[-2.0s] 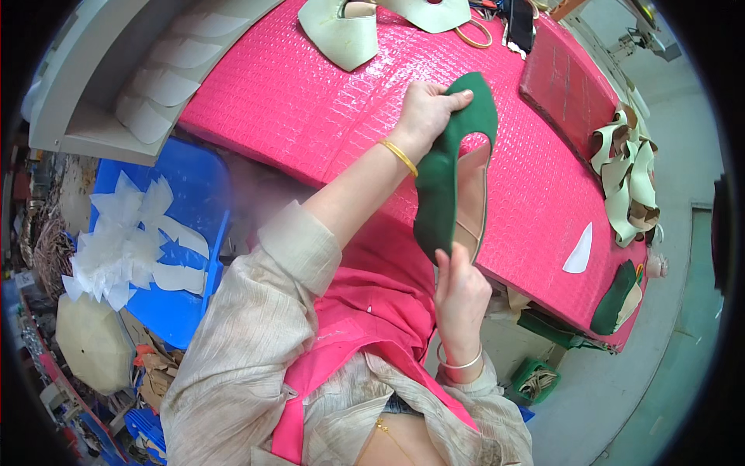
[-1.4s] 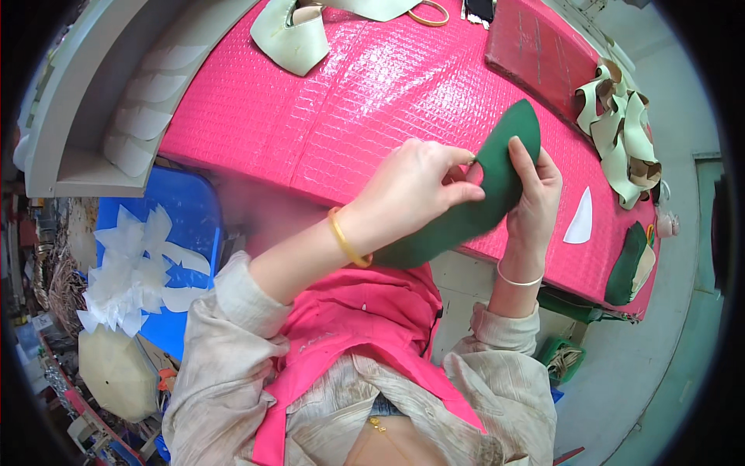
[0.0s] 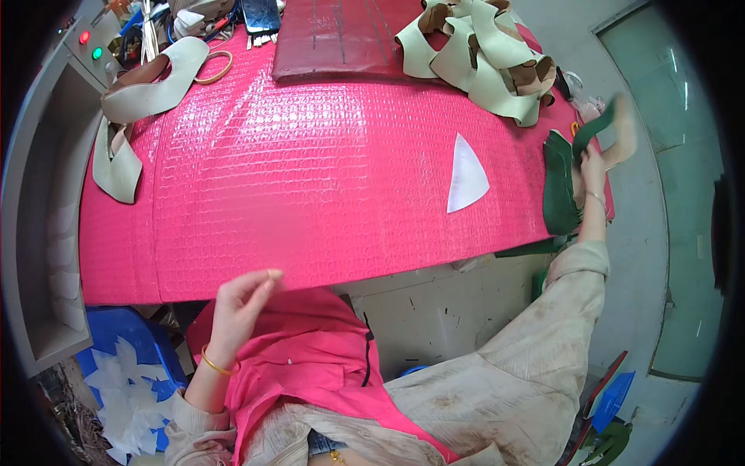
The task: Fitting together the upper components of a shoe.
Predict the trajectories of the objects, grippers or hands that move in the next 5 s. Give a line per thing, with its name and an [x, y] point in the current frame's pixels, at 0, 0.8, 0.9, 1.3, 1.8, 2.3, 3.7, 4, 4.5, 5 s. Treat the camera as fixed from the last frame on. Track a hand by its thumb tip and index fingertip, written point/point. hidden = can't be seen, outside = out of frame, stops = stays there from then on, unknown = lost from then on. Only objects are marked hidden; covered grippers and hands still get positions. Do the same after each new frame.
green shoe upper with tan lining: [603, 130] [557, 179] stops
pale-backed green shoe upper: [157, 91] [157, 91] [157, 91] outside [274, 202] [251, 210] [280, 230] [264, 272] [266, 276] [284, 292]
white triangular toe reinforcement: [466, 177] [466, 177] [466, 177] [466, 177] [466, 177] [479, 174] [316, 136] [360, 137] [300, 275] [274, 259]
left hand: [269, 286]/[276, 275] [123, 191]/[124, 177] [82, 169]/[79, 157] [130, 136]/[122, 129] [261, 172]/[273, 158] [190, 180]/[174, 129] [240, 203]/[249, 186] [213, 265]/[211, 245] [223, 273]/[211, 251] [212, 268]/[213, 269]
right hand: [582, 150]/[583, 143] [425, 70]/[420, 62] [201, 78]/[202, 62] outside [306, 315]/[286, 303] [482, 170]/[491, 161] [301, 137]/[288, 134] [301, 160]/[283, 159] [248, 260]/[242, 255] [253, 237]/[265, 240]

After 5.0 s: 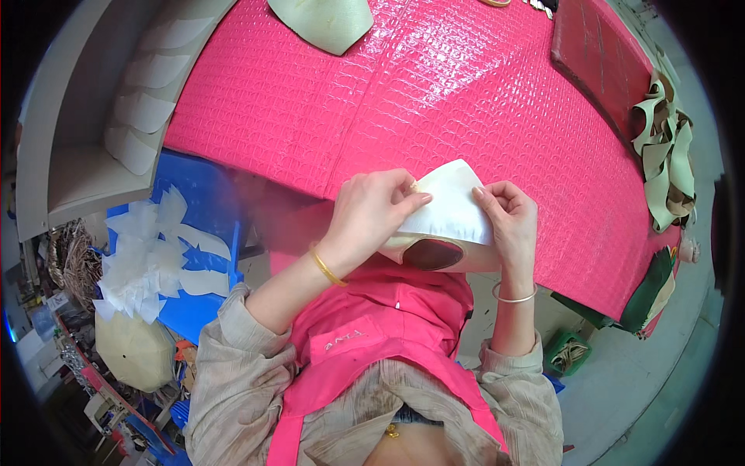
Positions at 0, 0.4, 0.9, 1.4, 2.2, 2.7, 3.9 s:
pale-backed green shoe upper: [440, 242] [438, 241] [440, 238] [443, 227] [507, 105] [507, 105] [514, 97]
white triangular toe reinforcement: [448, 206] [446, 203] [447, 202] [453, 193] [510, 64] [510, 64] hidden
white curved heel reinforcement strip: [177, 34] [177, 34] [177, 34] [177, 34] [167, 34] [177, 32] [627, 246]
left hand: [419, 193]/[408, 190] [419, 190]/[402, 189] [397, 230]/[415, 212] [392, 213]/[416, 194] [200, 27]/[201, 30] [204, 29]/[199, 33] [482, 191]/[497, 153]
right hand: [476, 188]/[479, 196] [474, 186]/[481, 200] [477, 196]/[498, 203] [495, 256]/[505, 222] [591, 115]/[596, 99] [591, 146]/[588, 137] [633, 251]/[633, 227]

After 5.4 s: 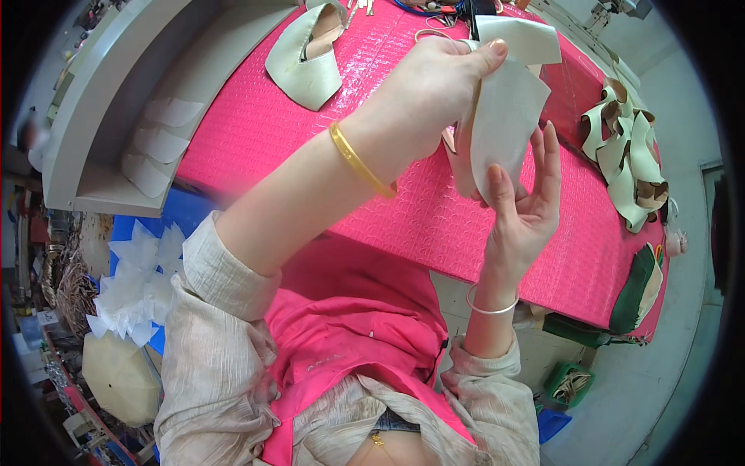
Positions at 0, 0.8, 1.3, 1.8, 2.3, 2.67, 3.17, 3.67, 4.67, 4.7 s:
pale-backed green shoe upper: [512, 52] [518, 75] [479, 141] [450, 165] [457, 188] [473, 195] [515, 178] [507, 174] [436, 116] [436, 119]
white curved heel reinforcement strip: [509, 122] [554, 116] [482, 206] [450, 207] [445, 237] [445, 239] [508, 204] [482, 208] [372, 151] [376, 153]
left hand: [504, 46]/[500, 80] [513, 117]/[518, 106] [445, 200]/[460, 187] [432, 228]/[436, 223] [448, 247]/[459, 204] [428, 270]/[438, 235] [420, 202]/[429, 202] [453, 224]/[460, 219] [368, 83]/[391, 110] [372, 85]/[392, 111]
right hand: [494, 163]/[550, 128] [526, 165]/[547, 144] [510, 221]/[515, 212] [469, 155]/[471, 150] [479, 183]/[494, 173] [488, 200]/[489, 187] [566, 140]/[539, 138] [559, 133]/[535, 136] [422, 166]/[418, 173] [425, 170]/[422, 178]

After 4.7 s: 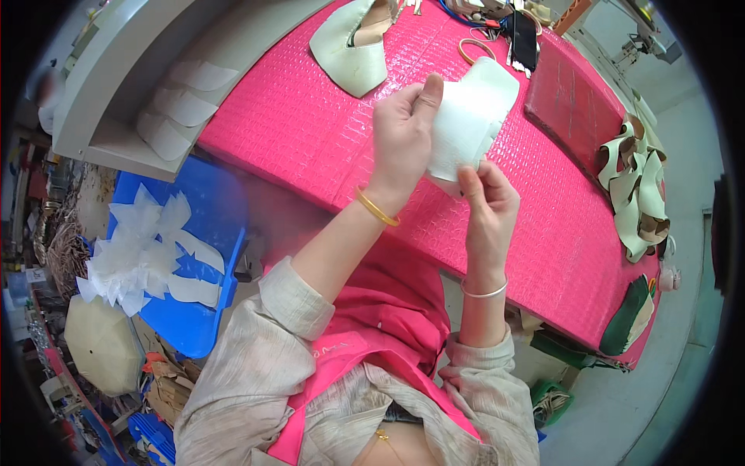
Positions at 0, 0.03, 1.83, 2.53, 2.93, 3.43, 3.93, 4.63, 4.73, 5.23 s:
pale-backed green shoe upper: [471, 122] [471, 126] [419, 125] [441, 132] [469, 34] [502, 69] [453, 175] [463, 179] [458, 187] [456, 177]
left hand: [434, 80]/[444, 110] [437, 83]/[445, 111] [333, 73]/[419, 76] [494, 48]/[514, 101] outside outside/[526, 12] [451, 243]/[459, 228] [411, 203]/[426, 208] [394, 246]/[400, 246] [463, 215]/[460, 203]
right hand: [466, 168]/[460, 174] [468, 173]/[463, 180] [442, 140]/[445, 152] [540, 107]/[527, 92] [528, 110]/[525, 72] [588, 118]/[543, 98] [506, 170]/[500, 177] [519, 182]/[538, 184] [510, 211]/[522, 205] [499, 220]/[495, 202]

